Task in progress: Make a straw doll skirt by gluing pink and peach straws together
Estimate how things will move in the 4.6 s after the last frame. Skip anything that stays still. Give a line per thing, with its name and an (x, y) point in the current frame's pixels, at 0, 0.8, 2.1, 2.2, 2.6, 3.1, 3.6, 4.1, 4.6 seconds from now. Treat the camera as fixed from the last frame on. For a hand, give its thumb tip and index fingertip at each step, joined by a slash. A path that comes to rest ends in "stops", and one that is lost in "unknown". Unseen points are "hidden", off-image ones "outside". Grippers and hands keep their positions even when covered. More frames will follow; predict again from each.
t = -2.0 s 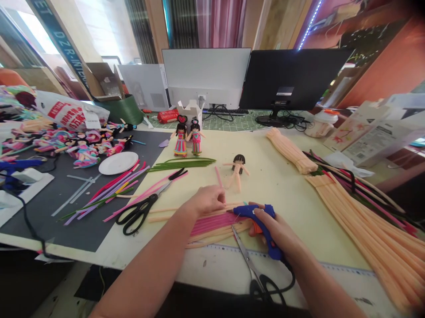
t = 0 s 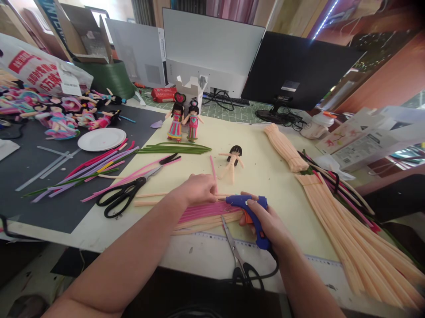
blue hot glue gun: (252, 208) (252, 207) (254, 208) (254, 208) (273, 216) (303, 253) (293, 225) (290, 234) (290, 234)
right hand: (247, 199)/(242, 194) (249, 199)/(241, 194) (252, 199)/(243, 195) (252, 200)/(242, 196) (274, 207)/(262, 223) (306, 245)/(294, 246) (291, 224)/(295, 224) (246, 285)/(243, 252) (252, 278)/(242, 252)

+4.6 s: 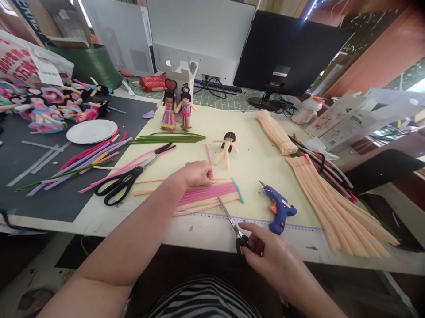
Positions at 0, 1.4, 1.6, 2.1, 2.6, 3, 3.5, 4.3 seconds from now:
small black-handled scissors with silver blades: (238, 232) (228, 216) stops
left hand: (208, 185)/(208, 183) (209, 185)/(207, 184) (210, 185)/(207, 184) (210, 185)/(207, 185) (209, 185)/(206, 184) (212, 174)/(215, 174) (209, 176)/(212, 177) (211, 175)/(213, 179)
right hand: (247, 246)/(238, 227) (235, 227)/(227, 209) (233, 227)/(225, 210) (230, 227)/(224, 210) (233, 226)/(224, 211) (235, 227)/(225, 211) (235, 226)/(226, 214) (236, 226)/(227, 215)

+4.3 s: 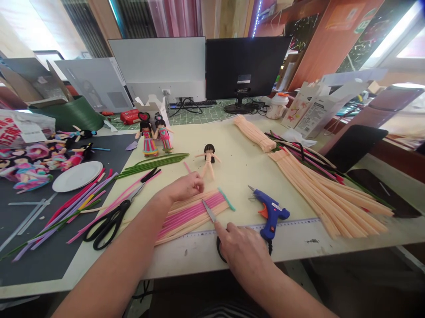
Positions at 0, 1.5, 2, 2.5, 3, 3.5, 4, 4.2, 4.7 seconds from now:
blue hot glue gun: (271, 208) (271, 208) (271, 208) (271, 208) (271, 208) (271, 208) (264, 201) (268, 191) (252, 195)
left hand: (198, 191)/(200, 194) (200, 191)/(201, 195) (198, 198)/(197, 196) (207, 202)/(199, 194) (206, 202)/(202, 193) (206, 223)/(214, 218) (205, 225)/(214, 220) (205, 226)/(214, 220) (201, 213)/(208, 207)
right hand: (229, 238)/(219, 229) (228, 240)/(220, 230) (231, 239)/(221, 232) (230, 237)/(222, 233) (230, 239)/(222, 234) (251, 224)/(253, 223) (263, 208)/(272, 209) (265, 205)/(276, 200) (244, 206)/(243, 201)

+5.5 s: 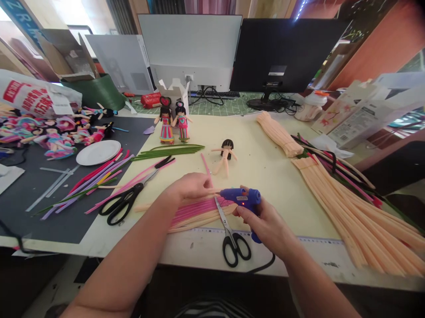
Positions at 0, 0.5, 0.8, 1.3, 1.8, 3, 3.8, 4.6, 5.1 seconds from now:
blue hot glue gun: (246, 199) (240, 197) stops
right hand: (238, 205)/(240, 188) (234, 204)/(235, 188) (234, 202)/(235, 188) (232, 202)/(232, 194) (231, 202)/(231, 202) (231, 199)/(234, 207) (232, 200)/(234, 208) (231, 200)/(234, 209) (232, 199)/(236, 212)

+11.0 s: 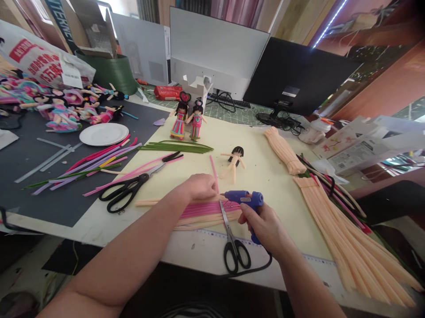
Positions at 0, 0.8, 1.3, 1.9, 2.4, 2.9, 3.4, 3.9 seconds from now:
blue hot glue gun: (248, 201) (250, 200) (248, 202) (247, 202) (247, 202) (247, 203) (268, 222) (282, 223)
right hand: (242, 203)/(243, 215) (244, 203)/(244, 216) (242, 204)/(242, 216) (241, 205)/(242, 218) (242, 205)/(240, 213) (241, 206)/(241, 215) (262, 226)/(249, 209) (271, 227)/(259, 228)

